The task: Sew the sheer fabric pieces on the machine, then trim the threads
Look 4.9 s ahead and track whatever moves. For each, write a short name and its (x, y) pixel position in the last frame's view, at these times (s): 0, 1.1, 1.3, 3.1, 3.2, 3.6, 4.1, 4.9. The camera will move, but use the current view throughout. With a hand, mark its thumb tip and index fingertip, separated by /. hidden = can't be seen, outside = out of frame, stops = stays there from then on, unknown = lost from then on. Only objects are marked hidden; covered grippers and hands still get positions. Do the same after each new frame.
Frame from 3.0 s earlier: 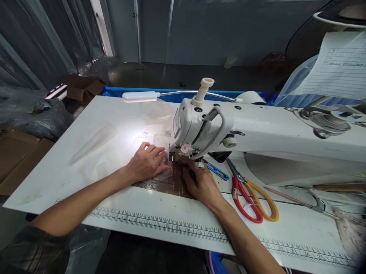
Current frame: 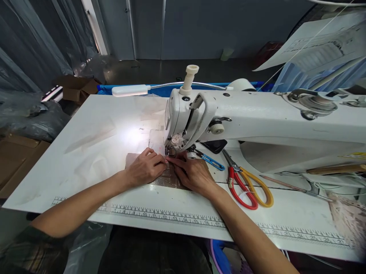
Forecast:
sheer pale pink fabric piece: (162, 162) (161, 157) (162, 155) (155, 133) (154, 126) (151, 118) stops
left hand: (165, 165)/(163, 167) (165, 172)/(166, 165) (164, 171)/(165, 163) (157, 145)/(161, 141) (155, 138)/(158, 136) (146, 135)/(147, 135) (132, 141)/(133, 147) unknown

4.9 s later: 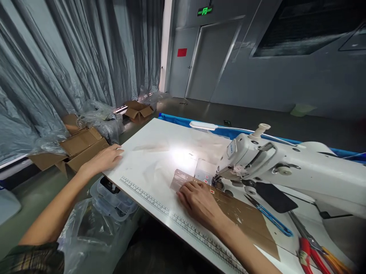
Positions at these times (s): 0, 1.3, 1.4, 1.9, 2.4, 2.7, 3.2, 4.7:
sheer pale pink fabric piece: (162, 175) (228, 195) (228, 193) (230, 196) (204, 186) (191, 185) (197, 188) (213, 192)
right hand: (179, 191)/(182, 197) (250, 201)/(237, 195) (251, 201)/(238, 194) (255, 203)/(244, 196) (209, 193)/(205, 179) (213, 198)/(201, 191) (211, 210)/(199, 196) (220, 216)/(206, 201)

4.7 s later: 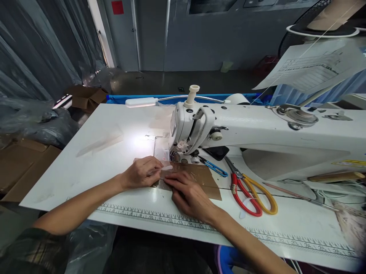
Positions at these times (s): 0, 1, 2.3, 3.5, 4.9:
left hand: (158, 170)/(162, 171) (163, 184)/(163, 184) (162, 175)/(165, 174) (163, 183)/(162, 182) (164, 184)/(163, 168)
right hand: (177, 188)/(164, 180) (177, 172)/(166, 164) (179, 184)/(166, 180) (177, 174)/(166, 166) (178, 181)/(166, 175)

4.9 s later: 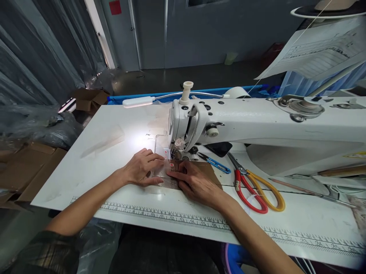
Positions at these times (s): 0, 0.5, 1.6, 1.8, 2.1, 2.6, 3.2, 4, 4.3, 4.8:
sheer pale pink fabric piece: (163, 172) (163, 173) (165, 169) (164, 169) (164, 168) (164, 168) (166, 169) (168, 166) stops
left hand: (164, 182)/(164, 166) (162, 175)/(165, 163) (168, 166)/(170, 154) (168, 167)/(171, 155) (168, 166)/(171, 155) (168, 167)/(171, 155) (168, 168)/(168, 167) (171, 169)/(168, 160) (172, 166)/(169, 157) (167, 166)/(168, 168)
right hand: (180, 179)/(167, 174) (179, 178)/(167, 174) (180, 175)/(169, 168) (180, 175)/(169, 168) (180, 175)/(169, 168) (181, 174)/(169, 169) (180, 175)/(170, 169) (178, 173)/(170, 161) (182, 168)/(176, 156) (185, 164)/(182, 165)

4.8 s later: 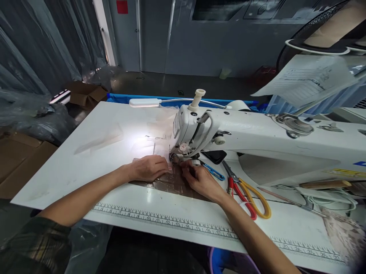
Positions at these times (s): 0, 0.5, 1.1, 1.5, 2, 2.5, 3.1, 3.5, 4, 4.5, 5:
sheer pale pink fabric piece: (167, 170) (169, 169) (172, 169) (171, 168) (170, 169) (167, 163) (164, 155) (164, 151) (163, 146) (163, 141) (168, 119)
left hand: (167, 169)/(167, 171) (165, 172)/(166, 173) (166, 173)/(164, 176) (166, 176)/(165, 176) (164, 180)/(166, 176) (164, 182)/(167, 174) (164, 176)/(168, 167) (164, 175)/(168, 163) (165, 175)/(167, 160) (163, 165)/(168, 155) (165, 133)/(166, 131)
right hand: (184, 168)/(179, 168) (179, 180)/(167, 173) (180, 183)/(168, 178) (183, 170)/(173, 168) (180, 175)/(169, 169) (179, 174)/(170, 167) (177, 174)/(170, 166) (177, 171)/(171, 163) (182, 160)/(180, 166) unknown

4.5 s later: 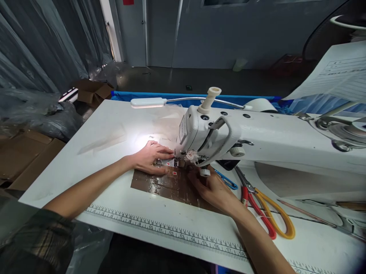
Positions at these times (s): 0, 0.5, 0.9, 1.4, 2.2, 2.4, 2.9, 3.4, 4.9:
sheer pale pink fabric piece: (168, 145) (173, 119) (169, 122) stops
sheer pale pink fabric piece: (102, 142) (102, 142) (102, 142) (101, 141) (153, 185) (152, 183) (162, 186) (162, 190) (160, 178)
left hand: (167, 170)/(173, 159) (171, 134)/(172, 131) (135, 124)/(139, 123) (106, 125)/(106, 130) (136, 160)/(137, 154) (136, 159)/(140, 149) (171, 180)/(174, 181) (165, 176)/(168, 177) (165, 163)/(163, 160)

